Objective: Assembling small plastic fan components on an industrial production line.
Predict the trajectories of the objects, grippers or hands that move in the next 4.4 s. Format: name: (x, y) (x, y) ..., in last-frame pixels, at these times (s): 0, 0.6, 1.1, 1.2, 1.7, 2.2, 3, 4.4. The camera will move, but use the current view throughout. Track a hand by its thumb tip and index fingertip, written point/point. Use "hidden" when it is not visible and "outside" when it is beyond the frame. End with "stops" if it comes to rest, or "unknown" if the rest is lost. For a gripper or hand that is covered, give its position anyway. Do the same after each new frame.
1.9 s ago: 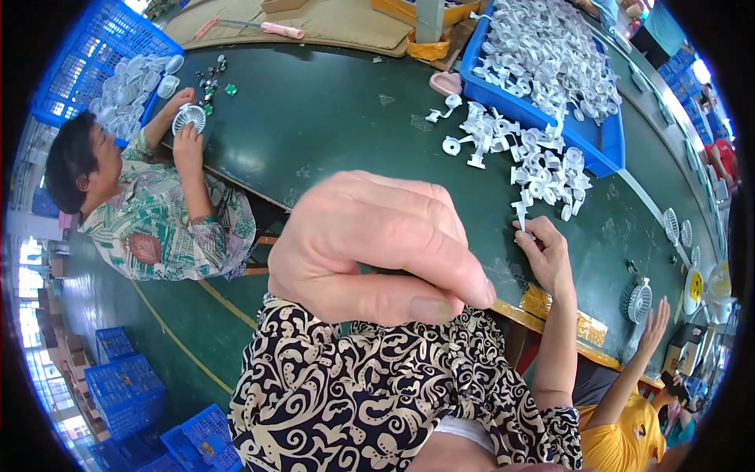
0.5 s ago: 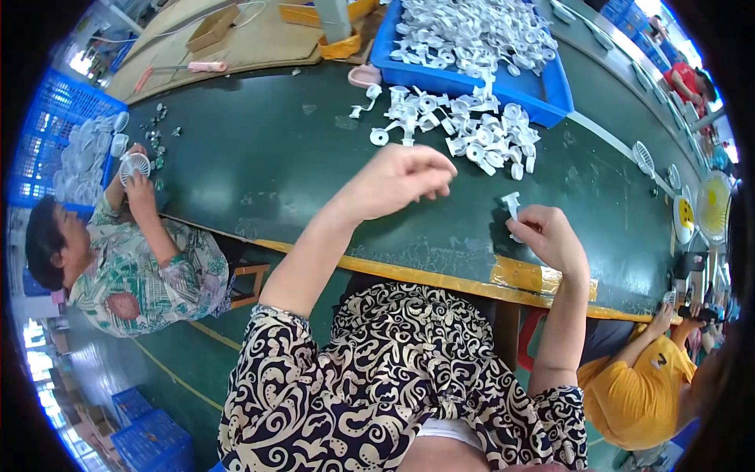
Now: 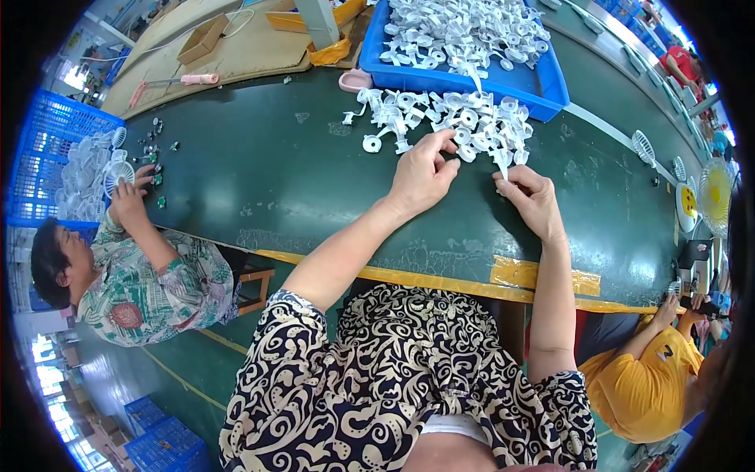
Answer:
round white fan grille: (118, 178) (118, 178) (203, 167) (245, 166) (415, 198) (447, 208) (442, 219) (605, 242)
small white plastic bracket: (504, 168) (565, 171) (541, 192) (542, 192) (543, 199) (441, 207) (438, 213) hidden
left hand: (455, 165)/(453, 135) (345, 146)/(347, 136) (232, 162)/(227, 171) (278, 173)/(264, 175) (399, 229)/(408, 173) (388, 210)/(389, 205) (390, 215)/(391, 214) (398, 205)/(395, 184)
right hand: (499, 185)/(496, 179) (555, 184)/(557, 179) (545, 205)/(547, 196) (545, 203)/(549, 192) (543, 208)/(553, 196) (445, 215)/(453, 197) (443, 219)/(449, 202) (598, 244)/(614, 236)

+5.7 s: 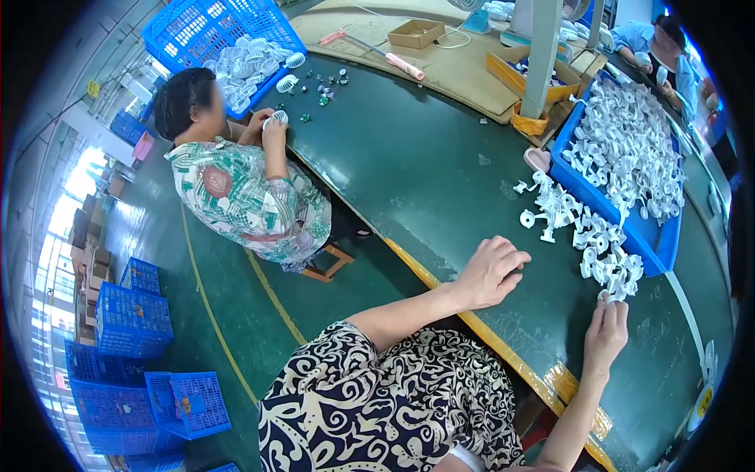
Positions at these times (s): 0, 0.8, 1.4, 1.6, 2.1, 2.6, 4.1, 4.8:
round white fan grille: (276, 120) (276, 120) (276, 120) (349, 129) (528, 251) (542, 278) (548, 297) (543, 298)
small white plastic bracket: (612, 294) (576, 312) (578, 316) (580, 321) (584, 326) (567, 303) (534, 297) (538, 294)
left hand: (517, 277)/(527, 260) (462, 217)/(465, 214) (397, 148)/(400, 141) (352, 143)/(350, 133) (511, 298)/(521, 259) (498, 259)/(511, 239) (530, 281)/(525, 252) (532, 282)/(523, 253)
right hand: (603, 303)/(604, 296) (574, 320)/(583, 309) (577, 323)/(586, 312) (578, 329)/(587, 318) (582, 336)/(594, 322) (563, 315)/(580, 301) (536, 305)/(544, 303) (530, 303)/(542, 296)

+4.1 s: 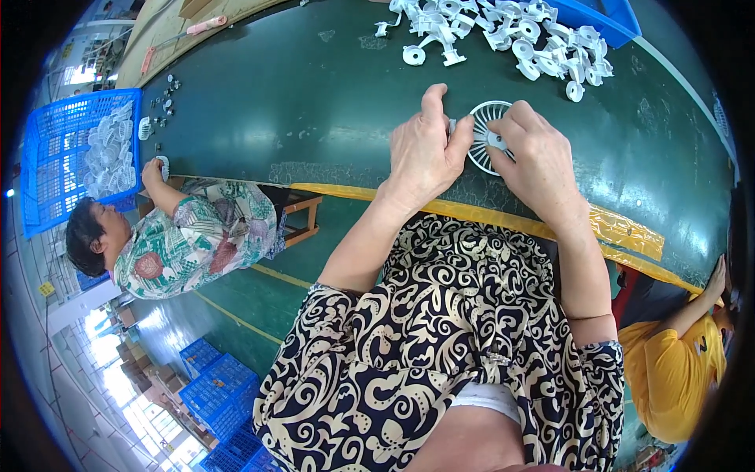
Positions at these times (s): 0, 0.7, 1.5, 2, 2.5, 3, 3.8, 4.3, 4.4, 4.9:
round white fan grille: (493, 137) (493, 138) (690, 211) (690, 211) hidden hidden hidden hidden hidden hidden
round white fan grille: (162, 168) (162, 168) (162, 168) (162, 168) (171, 139) (263, 111) (453, 105) (500, 139) (495, 139) (494, 136)
small white plastic bracket: hidden hidden hidden (600, 87) (623, 158) (630, 159) (606, 151) (493, 140) stops
left hand: (468, 123)/(441, 94) (472, 123)/(440, 95) (450, 123)/(451, 102) (217, 120)/(197, 116) (209, 113)/(196, 106) (334, 112)/(309, 94) (402, 115)/(395, 105) (444, 135)/(444, 133) (443, 133)/(441, 132) (471, 120)/(441, 91)
right hand: (493, 145)/(502, 139) (485, 148)/(495, 132) (606, 87)/(618, 83) (610, 97)/(609, 72) (622, 153)/(631, 133) (635, 163)/(639, 151) (608, 168)/(619, 153) (502, 150)/(510, 127) (495, 154)/(500, 131) (492, 149)/(503, 141)

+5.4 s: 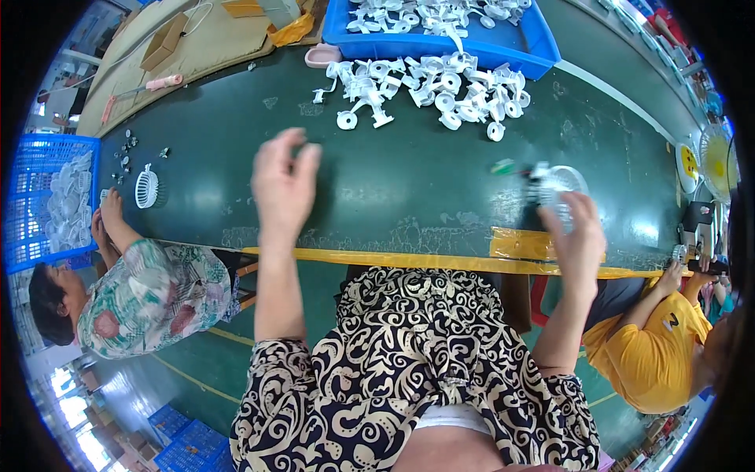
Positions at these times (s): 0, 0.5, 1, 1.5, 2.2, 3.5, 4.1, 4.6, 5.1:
round white fan grille: (559, 196) (629, 206) (629, 206) (629, 206) hidden hidden hidden hidden hidden
round white fan grille: (146, 189) (150, 184) (266, 187) (424, 196) (436, 203) (460, 209) (637, 202) (637, 202) hidden
small white plastic bracket: (495, 129) (501, 129) (516, 153) (531, 181) (430, 195) (451, 203) hidden hidden hidden
small white plastic bracket: hidden hidden hidden hidden hidden hidden (516, 86) (522, 75) (550, 131)
left hand: (313, 149)/(302, 134) (153, 185)/(134, 190) (322, 203)/(299, 168) (383, 211)/(376, 179) (392, 211)/(385, 202) (417, 197)/(397, 164) (377, 196)/(377, 179) (380, 195)/(381, 180) (231, 168)/(221, 156)
right hand: (547, 211)/(565, 196) (489, 134)/(512, 117) (527, 164)/(526, 161) (534, 188)/(543, 174) (437, 206)/(445, 188) (451, 246)/(465, 207) (512, 90)/(520, 77) (508, 85)/(523, 85) (545, 138)/(551, 135)

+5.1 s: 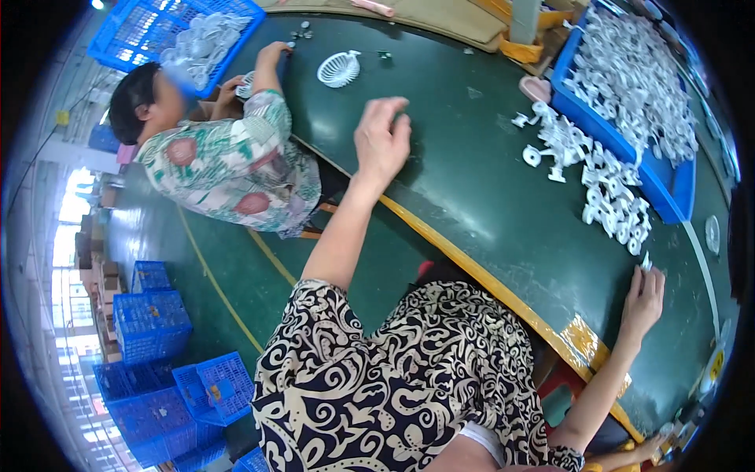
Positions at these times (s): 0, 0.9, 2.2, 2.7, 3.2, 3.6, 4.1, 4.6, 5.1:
round white fan grille: (339, 70) (557, 211) (553, 247) (542, 242) (540, 244) (537, 240) (657, 330) (671, 342) (671, 342)
small white plastic bracket: (645, 264) (635, 273) (523, 244) (519, 240) (526, 245) hidden hidden hidden hidden
round white fan grille: hidden (277, 86) (277, 86) (277, 86) (277, 86) (277, 86) (323, 64) (456, 138) (538, 210)
small white plastic bracket: hidden hidden hidden hidden hidden hidden hidden (629, 239) (649, 250)
left hand: (405, 121)/(404, 105) (477, 219)/(496, 181) (493, 221)/(492, 220) (508, 215)/(497, 214) (517, 223)/(507, 192) (517, 223)/(510, 203) (332, 81)/(312, 65) (445, 168)/(430, 132) (482, 206)/(520, 184)
right hand: (640, 267)/(644, 268) (630, 281)/(639, 275) (525, 256)/(536, 253) (522, 253)/(534, 251) (528, 250)/(537, 247) (517, 259)/(535, 246) (644, 342)/(654, 338) (631, 244)/(637, 250) (637, 261)/(641, 254)

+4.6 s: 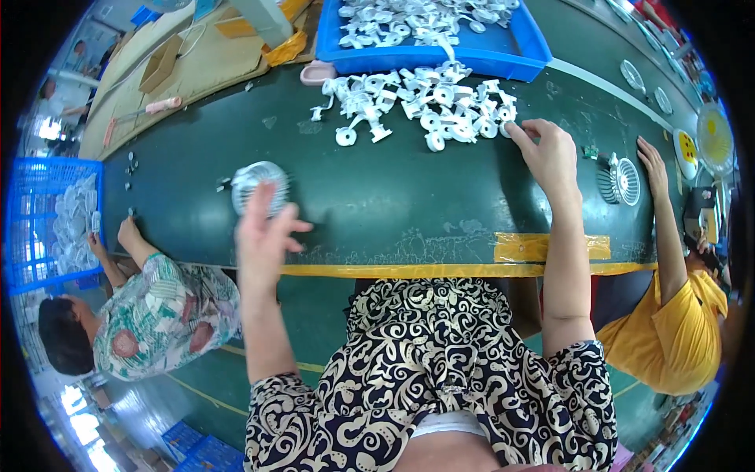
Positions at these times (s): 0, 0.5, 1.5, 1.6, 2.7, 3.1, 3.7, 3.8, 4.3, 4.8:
round white fan grille: (260, 190) (348, 209) (421, 219) (422, 221) (451, 222) (597, 158) stops
small white plastic bracket: (508, 124) (535, 118) (433, 203) (423, 208) (437, 215) hidden hidden hidden hidden hidden
round white fan grille: hidden hidden hidden hidden (143, 206) (143, 206) (143, 206) (143, 206) (143, 206) (176, 201)
small white plastic bracket: hidden hidden hidden hidden hidden hidden (529, 112) (524, 122) (523, 167) (525, 169)
left hand: (288, 206)/(262, 181) (338, 214)/(352, 172) (371, 205)/(374, 204) (373, 206)/(377, 205) (404, 209)/(381, 178) (376, 202)/(368, 181) (378, 204)/(377, 186) (377, 205)/(375, 186) (264, 179)/(256, 167) (219, 183)/(192, 178)
right hand: (513, 127)/(525, 126) (531, 137)/(530, 127) (448, 208)/(454, 188) (434, 214)/(439, 195) (444, 257)/(452, 220) (583, 156)/(594, 151) (522, 131)/(523, 122) (521, 144)/(521, 132) (527, 183)/(529, 170) (527, 181)/(531, 169)

